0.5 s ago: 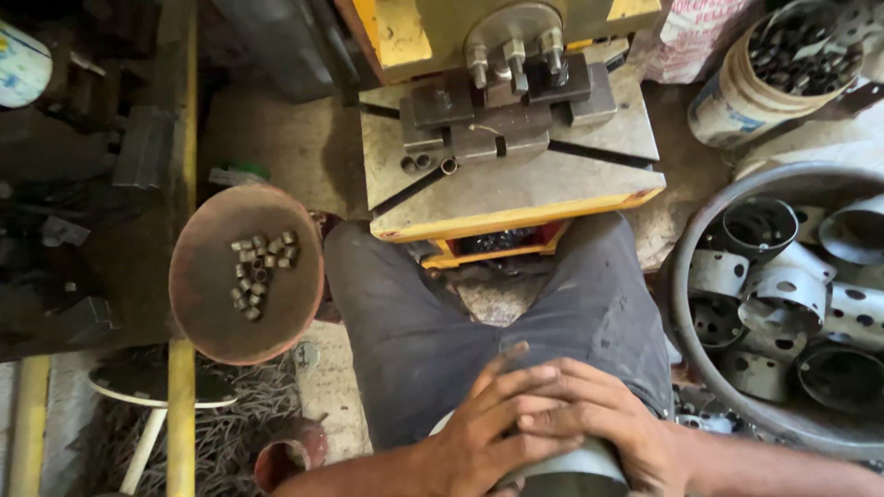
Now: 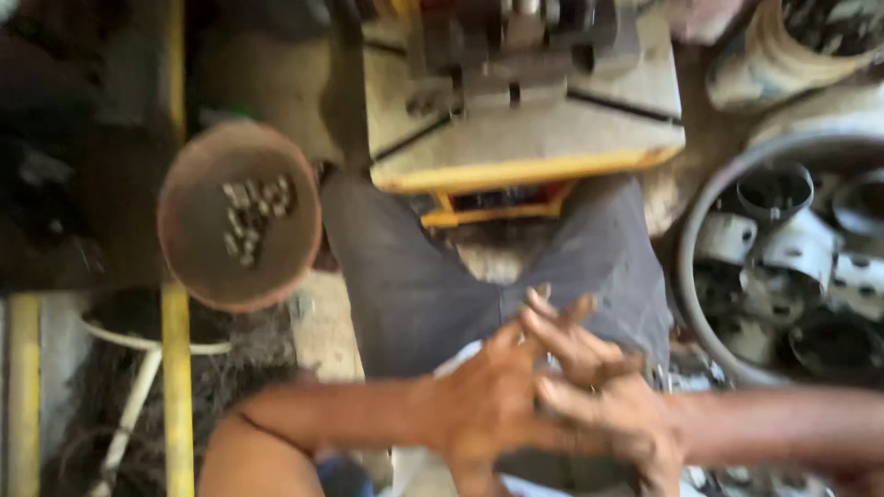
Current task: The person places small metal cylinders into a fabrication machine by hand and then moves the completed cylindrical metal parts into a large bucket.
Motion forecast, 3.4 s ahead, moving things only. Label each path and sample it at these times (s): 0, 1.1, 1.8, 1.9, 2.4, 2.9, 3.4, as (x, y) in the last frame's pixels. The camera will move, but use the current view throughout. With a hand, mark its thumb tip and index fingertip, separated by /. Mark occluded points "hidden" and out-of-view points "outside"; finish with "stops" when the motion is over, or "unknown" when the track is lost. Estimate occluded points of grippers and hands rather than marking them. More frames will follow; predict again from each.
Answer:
perforated grey metal cylinder: (559, 449) (574, 430) (495, 250) (484, 245) (459, 232) (494, 211) (549, 104)
left hand: outside/(607, 455) (572, 443)/(624, 401) (434, 255)/(437, 200) (446, 271)/(441, 212) (446, 272)/(414, 203) (285, 230)/(262, 216) (301, 200)/(273, 196)
right hand: (615, 491)/(544, 390) outside/(548, 385) (516, 246)/(519, 177) (512, 243)/(519, 172) (494, 253)/(486, 183) (514, 233)/(523, 183) (555, 143)/(579, 80)

